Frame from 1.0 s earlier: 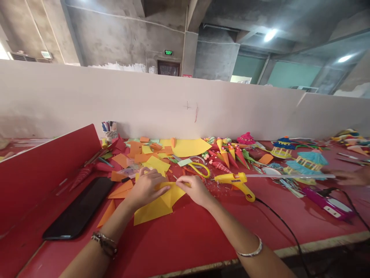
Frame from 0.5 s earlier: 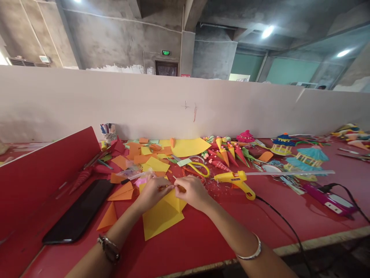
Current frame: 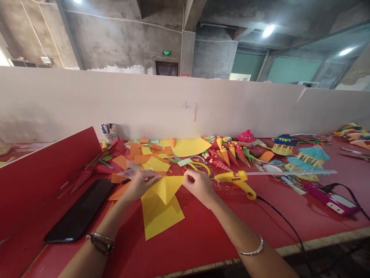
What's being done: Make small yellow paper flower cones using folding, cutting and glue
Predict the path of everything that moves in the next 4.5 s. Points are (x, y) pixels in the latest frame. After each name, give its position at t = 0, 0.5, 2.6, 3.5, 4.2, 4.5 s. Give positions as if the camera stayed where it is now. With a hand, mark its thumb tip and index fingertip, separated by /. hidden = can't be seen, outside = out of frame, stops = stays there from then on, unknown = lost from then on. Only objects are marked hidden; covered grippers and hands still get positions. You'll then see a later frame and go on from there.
small folded yellow paper: (168, 188) (162, 170) (168, 175) (169, 172) (170, 168) (169, 168)
left hand: (161, 177)/(153, 186) (154, 169)/(153, 176) (158, 172)/(163, 174) (168, 176)/(168, 167) (165, 172)/(167, 179) (168, 174)/(170, 184)
right hand: (189, 179)/(188, 183) (184, 177)/(183, 165) (181, 179)/(178, 164) (180, 176)/(177, 176) stops

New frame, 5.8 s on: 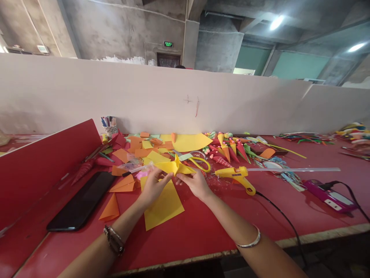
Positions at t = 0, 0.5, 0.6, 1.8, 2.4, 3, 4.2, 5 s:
left hand: (174, 174)/(171, 178) (176, 178)/(173, 174) (176, 178)/(173, 173) (175, 179)/(176, 184) (172, 171)/(171, 182) (179, 176)/(175, 179) (175, 174)/(174, 184) (174, 172)/(173, 184)
right hand: (177, 174)/(176, 176) (177, 174)/(176, 173) (177, 174)/(176, 173) (180, 171)/(181, 173) (182, 169)/(183, 172) (178, 173)/(179, 177) (178, 171)/(180, 180) (177, 172)/(177, 183)

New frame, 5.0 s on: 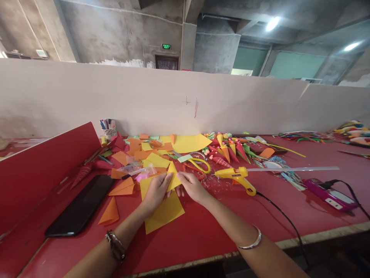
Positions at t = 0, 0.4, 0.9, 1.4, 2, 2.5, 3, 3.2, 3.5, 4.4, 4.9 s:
small folded yellow paper: (173, 176) (171, 177) (169, 181) (169, 179) (171, 173) (167, 179) (168, 179) (172, 180) (173, 184) (168, 175) (172, 175)
left hand: (174, 175)/(173, 187) (181, 185)/(178, 189) (178, 192)/(180, 199) (178, 183)/(176, 196) (175, 178)/(170, 187) (168, 170)/(169, 179) (168, 172)/(166, 180) (168, 172)/(166, 183) (178, 180)/(167, 187) (168, 171)/(172, 181) (171, 178)/(173, 193)
right hand: (177, 174)/(176, 186) (176, 176)/(182, 188) (173, 183)/(182, 192) (175, 178)/(178, 190) (177, 176)/(185, 185) (175, 181)/(176, 180) (176, 179)/(175, 182) (178, 175)/(179, 180) (177, 177)/(178, 175) (177, 178)/(174, 180) (180, 173)/(182, 176)

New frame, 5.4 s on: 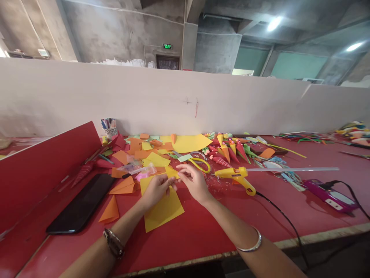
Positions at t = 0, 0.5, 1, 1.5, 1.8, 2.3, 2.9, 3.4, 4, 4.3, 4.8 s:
small folded yellow paper: (172, 174) (170, 176) (178, 173) (175, 178) (174, 179) (169, 191) (172, 190) (172, 186) stops
ribbed red paper cone: (83, 172) (83, 172) (83, 172) (83, 172) (83, 172) (83, 172) (83, 172) (83, 172) (80, 164) (91, 157) (90, 158)
left hand: (177, 178)/(177, 185) (172, 175)/(165, 183) (172, 174)/(171, 183) (173, 176)/(169, 187) (174, 178)/(171, 186) (171, 174)/(166, 188) (167, 175)/(162, 193) (137, 151)/(135, 154) (93, 161)/(83, 158) (101, 158)/(97, 147) (100, 160)/(92, 147)
right hand: (179, 174)/(177, 169) (177, 176)/(173, 182) (179, 172)/(178, 182) (175, 176)/(179, 189) (175, 179)/(182, 192) (172, 183)/(175, 194) (174, 181)/(175, 191) stops

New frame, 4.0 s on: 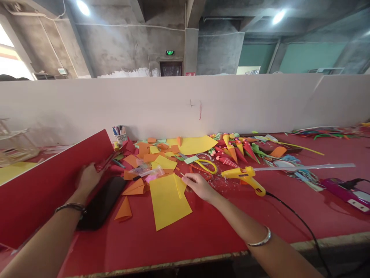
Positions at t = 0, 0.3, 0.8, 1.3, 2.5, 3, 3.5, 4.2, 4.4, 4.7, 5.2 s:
small folded yellow paper: (180, 185) (179, 186) (178, 187) (178, 188) (182, 171) stops
rectangular yellow paper sheet: (169, 201) (169, 201) (169, 201) (169, 201) (173, 200) (171, 216) (186, 235) (181, 224) (180, 223) (180, 224) (181, 220)
ribbed red paper cone: (97, 168) (106, 161) (106, 161) (104, 172) (103, 184) stops
left hand: (108, 165)/(100, 162) (115, 162)/(111, 152) (114, 164)/(107, 153) (109, 174)/(100, 165) (177, 245)/(181, 203) (161, 241)/(174, 225) (179, 253)/(188, 222) (180, 238)/(180, 202) (180, 238)/(180, 200) (180, 240)/(180, 201) (136, 193)/(131, 181)
right hand: (182, 178)/(186, 187) (182, 179)/(186, 188) (181, 180)/(185, 189) (181, 181)/(185, 190) (189, 175)/(186, 173) (183, 190)/(178, 188) (204, 241)/(200, 247) (184, 212)/(187, 212) (184, 211)/(188, 212) stops

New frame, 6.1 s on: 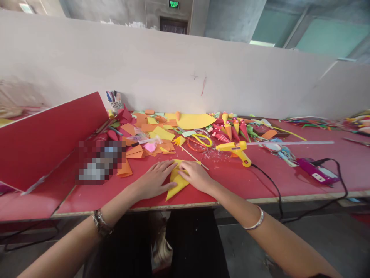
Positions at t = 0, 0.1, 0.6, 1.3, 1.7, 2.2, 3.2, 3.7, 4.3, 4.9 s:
rectangular yellow paper sheet: (179, 178) (179, 179) (178, 178) (179, 178) (179, 178) (179, 178) (182, 176) (182, 175) (183, 185) (182, 186)
left hand: (177, 183)/(178, 164) (176, 184)/(177, 164) (176, 190)/(174, 162) (173, 195)/(176, 171) (171, 199)/(179, 181) (168, 202)/(180, 182) (168, 203)/(179, 181) (169, 206)/(179, 180) (180, 214)/(186, 190) (172, 199)/(182, 191)
right hand: (179, 171)/(181, 173) (180, 171)/(181, 173) (182, 169)/(186, 173) (181, 169)/(185, 172) (181, 169)/(186, 173) (181, 169)/(186, 173) (200, 190)/(194, 181) (198, 191)/(192, 176) (191, 209)/(186, 190) (192, 199)/(185, 192)

